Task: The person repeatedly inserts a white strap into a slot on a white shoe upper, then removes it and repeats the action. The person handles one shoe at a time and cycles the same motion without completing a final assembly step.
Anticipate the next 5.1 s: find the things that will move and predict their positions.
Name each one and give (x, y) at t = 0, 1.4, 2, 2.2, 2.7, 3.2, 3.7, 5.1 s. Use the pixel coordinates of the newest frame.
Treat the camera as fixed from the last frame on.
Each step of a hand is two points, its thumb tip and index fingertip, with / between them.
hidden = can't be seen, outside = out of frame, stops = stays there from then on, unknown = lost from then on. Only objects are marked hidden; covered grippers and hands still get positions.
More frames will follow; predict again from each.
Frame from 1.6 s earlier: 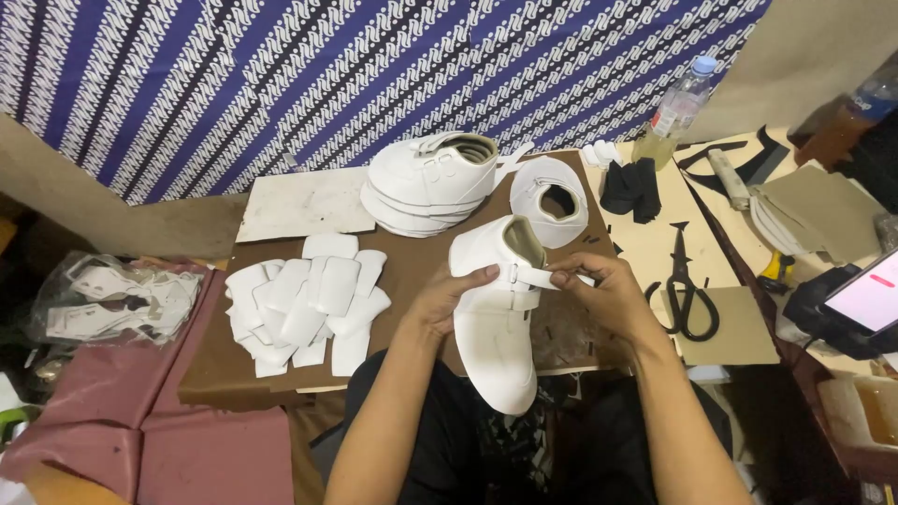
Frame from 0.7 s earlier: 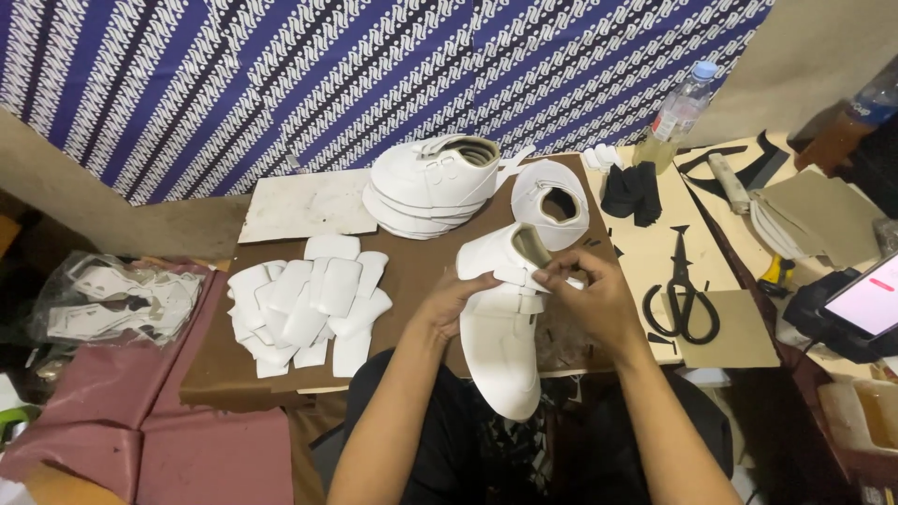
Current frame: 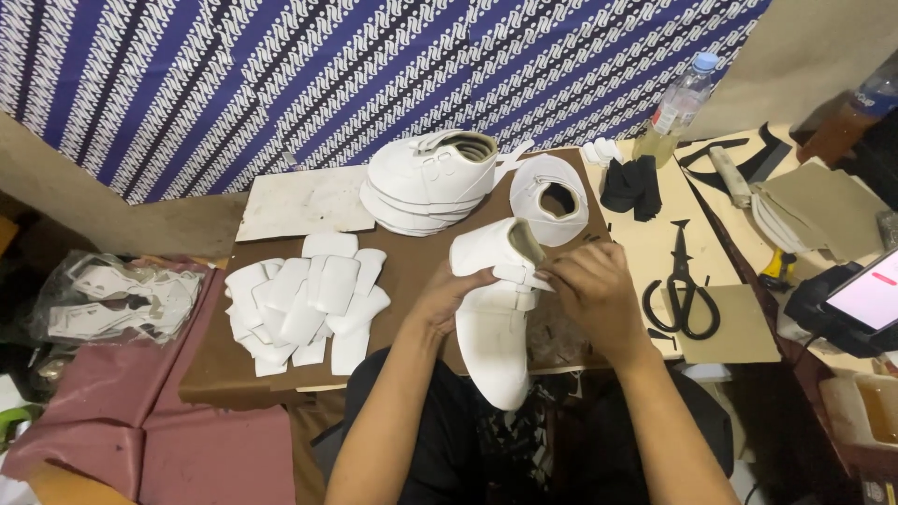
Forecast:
white shoe upper with straps: (495, 306) (507, 307) (502, 272) (498, 276) (536, 288) (513, 278) (504, 277) (481, 269)
left hand: (498, 268)/(493, 246) (515, 285)/(505, 249) (511, 252)/(498, 226) (480, 268)/(488, 234) (494, 290)/(513, 277) (504, 338)/(518, 278) (494, 339)/(505, 290) (497, 268)/(487, 237)
right hand: (538, 269)/(545, 276) (528, 281)/(539, 271) (536, 256)/(530, 261) (535, 260)/(533, 251) (578, 275)/(569, 264) (532, 318)/(527, 303) (524, 328)/(520, 307) (520, 271)/(521, 261)

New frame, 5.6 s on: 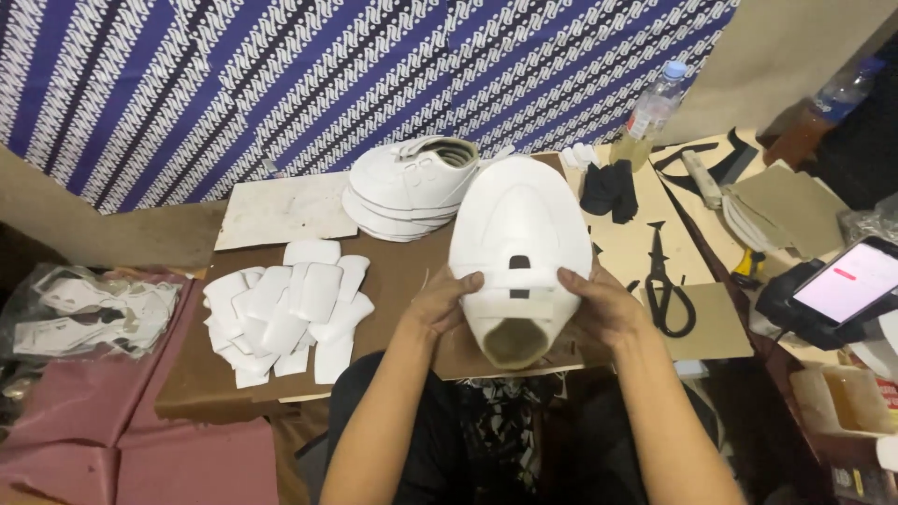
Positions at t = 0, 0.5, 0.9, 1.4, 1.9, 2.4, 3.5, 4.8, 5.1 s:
white shoe upper with straps: (518, 261) (520, 270) (523, 276) (528, 283) (537, 266) (534, 266) (522, 261) (514, 198) (518, 203)
left hand: (492, 274)/(494, 242) (489, 305)/(501, 255) (469, 244)/(485, 240) (493, 240)/(488, 243) (517, 289)/(503, 275) (519, 304)/(501, 302) (493, 241)/(512, 244) (475, 259)/(482, 256) (479, 264)/(486, 261)
right hand: (552, 265)/(539, 246) (566, 274)/(543, 249) (565, 271)/(549, 253) (534, 295)/(535, 257) (522, 278)/(527, 262) (522, 292)/(529, 282) (570, 245)/(568, 250) (525, 213)/(528, 208) (517, 230)/(526, 222)

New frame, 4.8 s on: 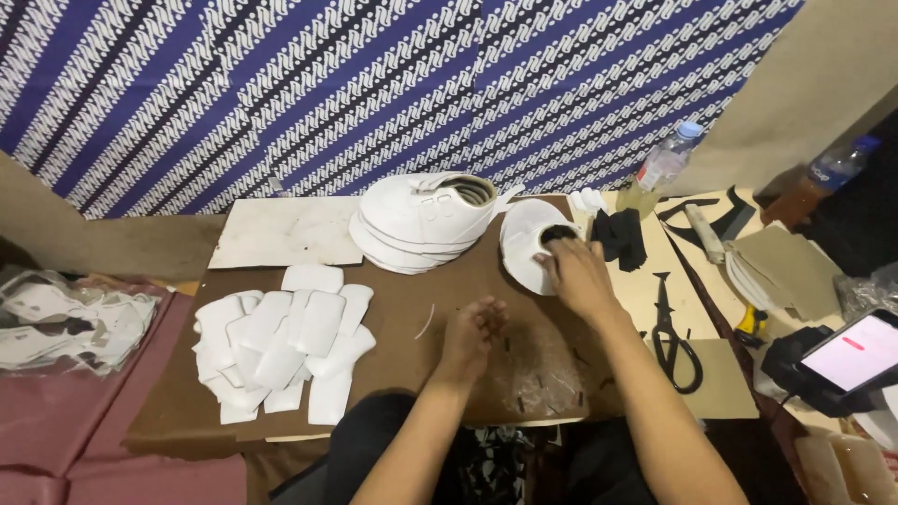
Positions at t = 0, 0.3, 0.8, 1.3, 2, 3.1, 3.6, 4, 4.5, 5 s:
white shoe upper with straps: (428, 205) (428, 205) (428, 205) (420, 207) (516, 372) (502, 305) (496, 293) (502, 334) (491, 302) (487, 304)
left hand: (487, 302)/(493, 299) (491, 307)/(497, 304) (493, 308)/(499, 307) (455, 295)/(461, 293) (493, 298)/(517, 303) (511, 302)/(492, 268) (543, 296)/(497, 268) (487, 278)/(480, 266) (483, 272)/(481, 271) (535, 294)/(495, 279)
right hand: (541, 259)/(544, 254) (532, 276)/(540, 268) (528, 258)/(530, 245) (457, 216)/(458, 197) (555, 293)/(546, 294) (521, 314)/(525, 300) (533, 301)/(539, 310) (651, 279)/(615, 274) (501, 327)/(529, 306) (515, 313)/(520, 316)

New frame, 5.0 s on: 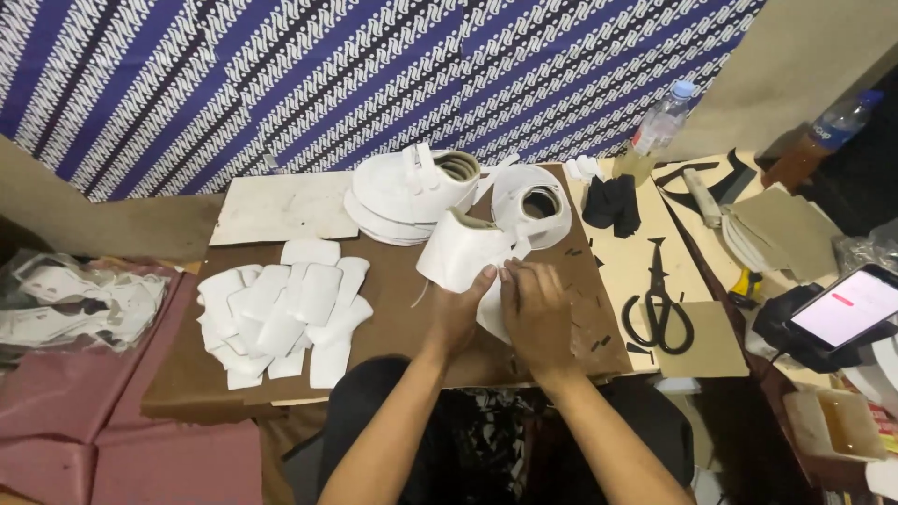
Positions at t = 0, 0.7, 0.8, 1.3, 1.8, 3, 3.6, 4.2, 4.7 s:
white shoe upper with straps: (474, 264) (496, 285) (503, 286) (524, 298) (515, 286) (509, 289) (500, 284) (505, 291) (506, 283)
left hand: (519, 250)/(483, 240) (486, 261)/(469, 240) (477, 258)/(475, 234) (501, 332)/(525, 293) (511, 306)/(517, 277) (510, 304)/(509, 289) (505, 304)/(505, 283) (514, 303)/(513, 283) (511, 293)/(513, 270)
right hand: (501, 271)/(506, 274) (631, 238)/(570, 242) (564, 248)/(554, 249) (562, 279)/(556, 274) (554, 318)/(544, 315) (530, 309)/(523, 308) (527, 301)/(526, 293) (525, 304)/(523, 299) (537, 301)/(530, 283)

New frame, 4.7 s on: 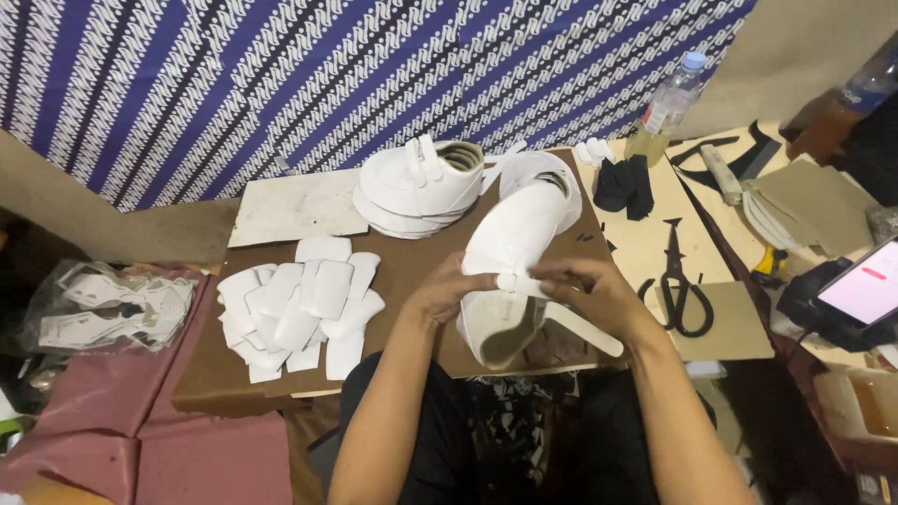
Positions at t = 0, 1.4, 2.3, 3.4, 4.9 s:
white shoe upper with straps: (508, 272) (496, 244) (507, 290) (521, 311) (517, 298)
left hand: (512, 281)/(515, 258) (529, 271)/(492, 242) (471, 250)/(505, 240) (509, 271)/(499, 260) (535, 304)/(515, 260)
right hand: (539, 288)/(532, 271) (529, 310)/(527, 266) (534, 301)/(551, 308) (538, 301)/(533, 294) (541, 298)/(534, 289)

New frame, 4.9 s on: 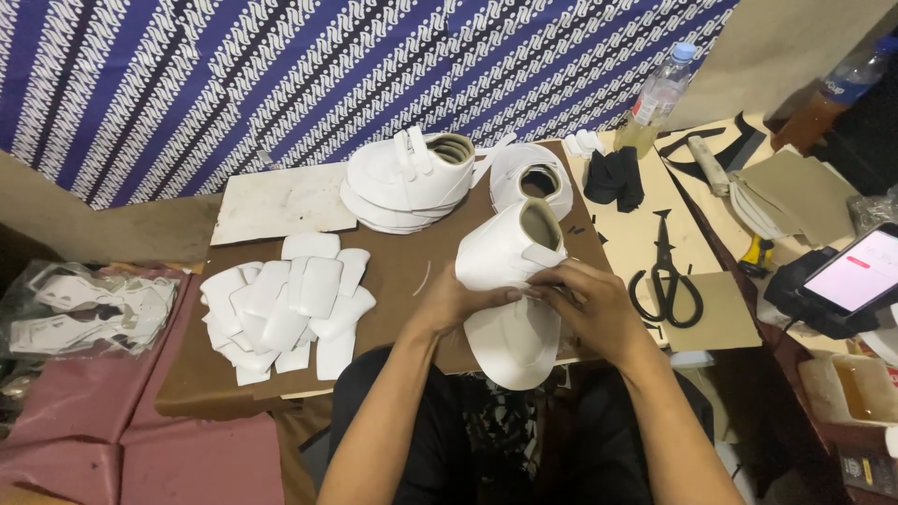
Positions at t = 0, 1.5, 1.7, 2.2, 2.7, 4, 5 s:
white shoe upper with straps: (512, 290) (508, 283) (507, 293) (511, 293) (509, 296) (526, 274) (494, 267)
left hand: (531, 297)/(510, 252) (498, 296)/(499, 249) (505, 304)/(509, 262) (530, 282)/(510, 251) (522, 238)/(482, 230) (524, 293)/(524, 266) (523, 300)/(511, 258)
right hand: (537, 290)/(529, 281) (551, 271)/(555, 242) (553, 280)/(532, 247) (528, 269)/(537, 236) (547, 252)/(548, 249) (582, 264)/(569, 247) (524, 289)/(528, 280)

